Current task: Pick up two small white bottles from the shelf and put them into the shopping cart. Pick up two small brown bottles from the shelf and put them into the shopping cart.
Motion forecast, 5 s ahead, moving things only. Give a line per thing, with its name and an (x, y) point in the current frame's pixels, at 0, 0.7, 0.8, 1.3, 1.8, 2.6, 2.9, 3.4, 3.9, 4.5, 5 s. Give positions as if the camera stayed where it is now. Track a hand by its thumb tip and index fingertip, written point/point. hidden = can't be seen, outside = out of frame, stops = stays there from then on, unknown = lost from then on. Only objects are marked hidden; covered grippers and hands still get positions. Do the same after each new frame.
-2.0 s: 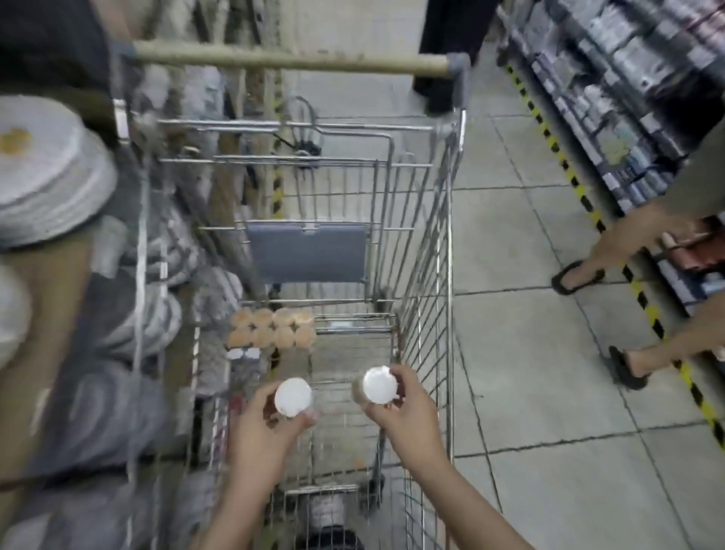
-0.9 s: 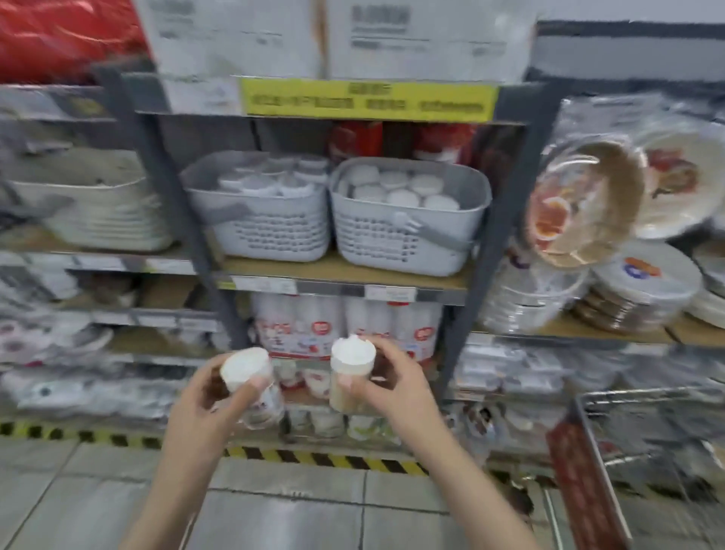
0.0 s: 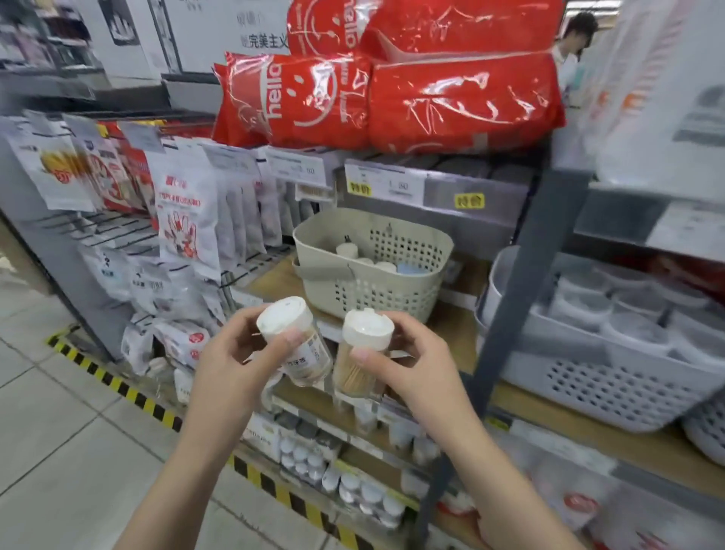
white-capped labeled toothpick bottle: (296, 340) (349, 228) (359, 235) (373, 242) (363, 236) hidden hidden hidden hidden hidden hidden
white-capped toothpick bottle: (362, 353) (382, 229) (377, 234) (385, 244) stops
left hand: (309, 331)/(293, 309) (346, 215)/(345, 202) (355, 226)/(355, 211) (363, 233)/(368, 216) (346, 226)/(351, 214) outside outside outside unknown
right hand: (349, 354)/(361, 318) (371, 227)/(381, 215) (371, 234)/(378, 219) (378, 248)/(384, 234) (384, 235)/(402, 227) outside unknown

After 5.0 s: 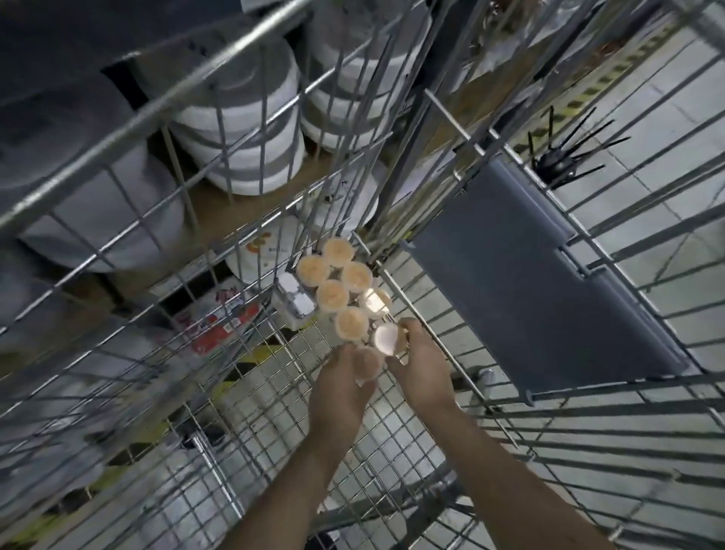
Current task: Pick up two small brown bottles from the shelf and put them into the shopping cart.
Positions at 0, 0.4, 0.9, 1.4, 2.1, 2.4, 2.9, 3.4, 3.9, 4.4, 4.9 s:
brown toothpick bottle: (366, 364) (345, 372) outside hidden hidden hidden hidden hidden hidden hidden hidden
brown toothpick bottle: (390, 339) (387, 357) outside hidden hidden hidden hidden hidden hidden hidden hidden
left hand: (378, 378)/(364, 343) (359, 391)/(350, 356) outside unknown
right hand: (389, 356)/(394, 327) (379, 377)/(383, 337) outside unknown

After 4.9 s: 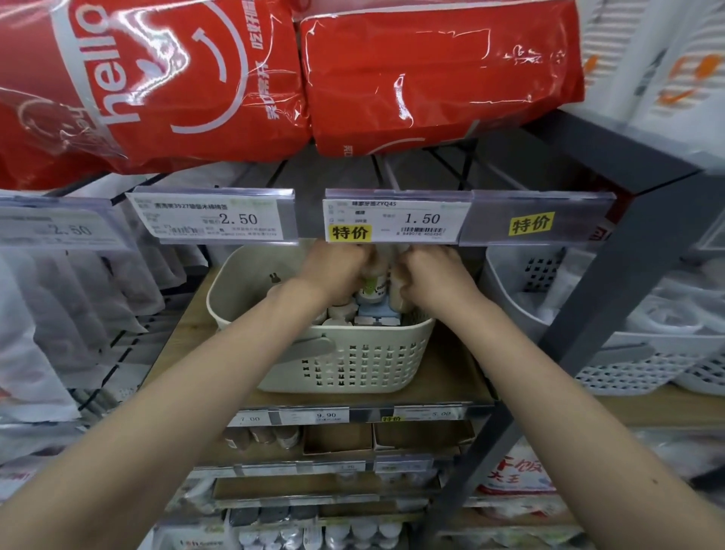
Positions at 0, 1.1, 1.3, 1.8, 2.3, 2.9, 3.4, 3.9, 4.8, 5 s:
left hand: (358, 277)/(362, 259) outside outside outside outside outside outside outside outside outside
right hand: (405, 286)/(403, 271) outside outside outside outside outside outside outside outside outside

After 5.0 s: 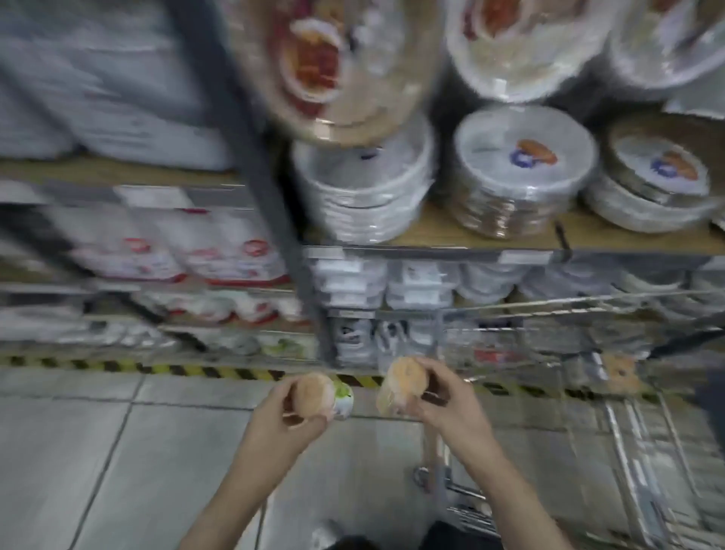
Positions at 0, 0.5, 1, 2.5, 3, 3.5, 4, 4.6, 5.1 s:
brown toothpick bottle: (322, 397) outside outside outside outside outside outside outside outside
brown toothpick bottle: (402, 386) outside outside outside outside hidden hidden hidden outside
left hand: (319, 415)/(307, 390) outside outside outside outside outside outside outside outside
right hand: (385, 415)/(390, 374) outside outside outside outside outside outside outside outside

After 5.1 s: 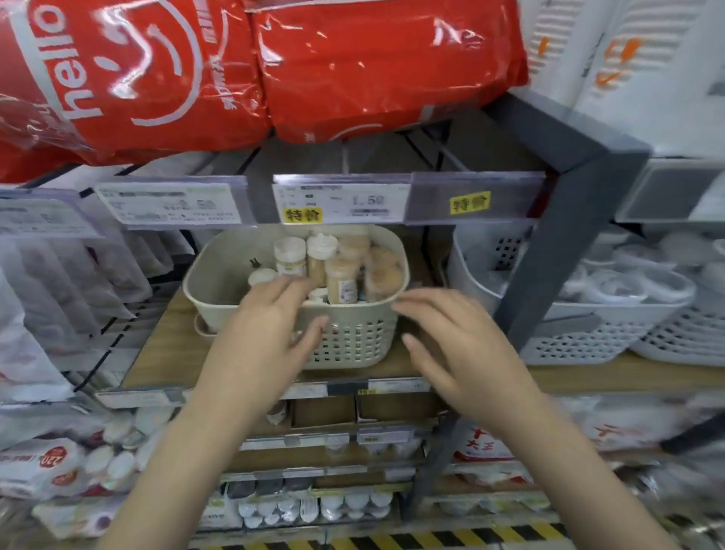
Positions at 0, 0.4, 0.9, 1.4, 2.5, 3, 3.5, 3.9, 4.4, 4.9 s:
left hand: (326, 315)/(317, 286) outside/(708, 464) outside outside outside outside outside outside outside outside
right hand: (406, 334)/(394, 306) outside outside outside outside outside outside outside outside outside

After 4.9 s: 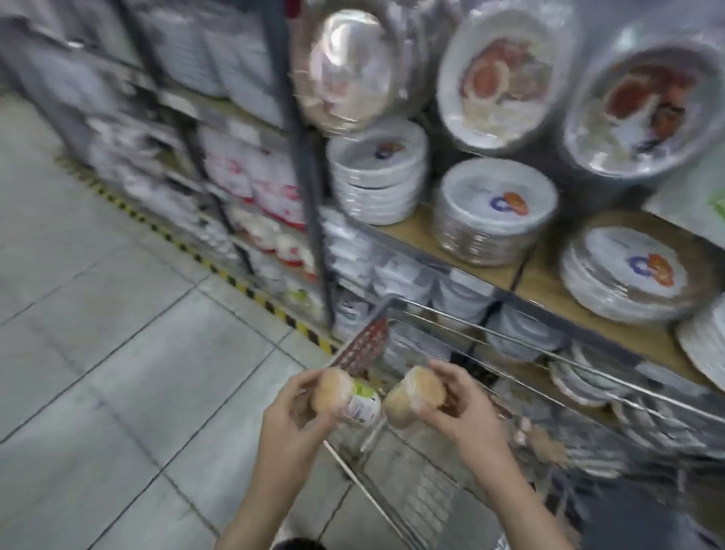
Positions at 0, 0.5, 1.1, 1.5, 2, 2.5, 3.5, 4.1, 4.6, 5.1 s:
brown toothpick bottle: (346, 397) outside outside outside outside outside (115, 11) hidden hidden hidden
brown toothpick bottle: (412, 396) (90, 302) (38, 136) (20, 82) (24, 3) outside outside outside hidden hidden
left hand: (336, 411)/(324, 377) outside outside outside outside outside (108, 7)/outside outside (30, 59)/(54, 64) (71, 171)/(92, 176)
right hand: (393, 417)/(408, 369) (67, 310)/(102, 285) (20, 135)/(37, 123) (4, 77)/(23, 73) outside outside (104, 3)/outside outside (27, 115)/(42, 115) (22, 214)/(38, 223)

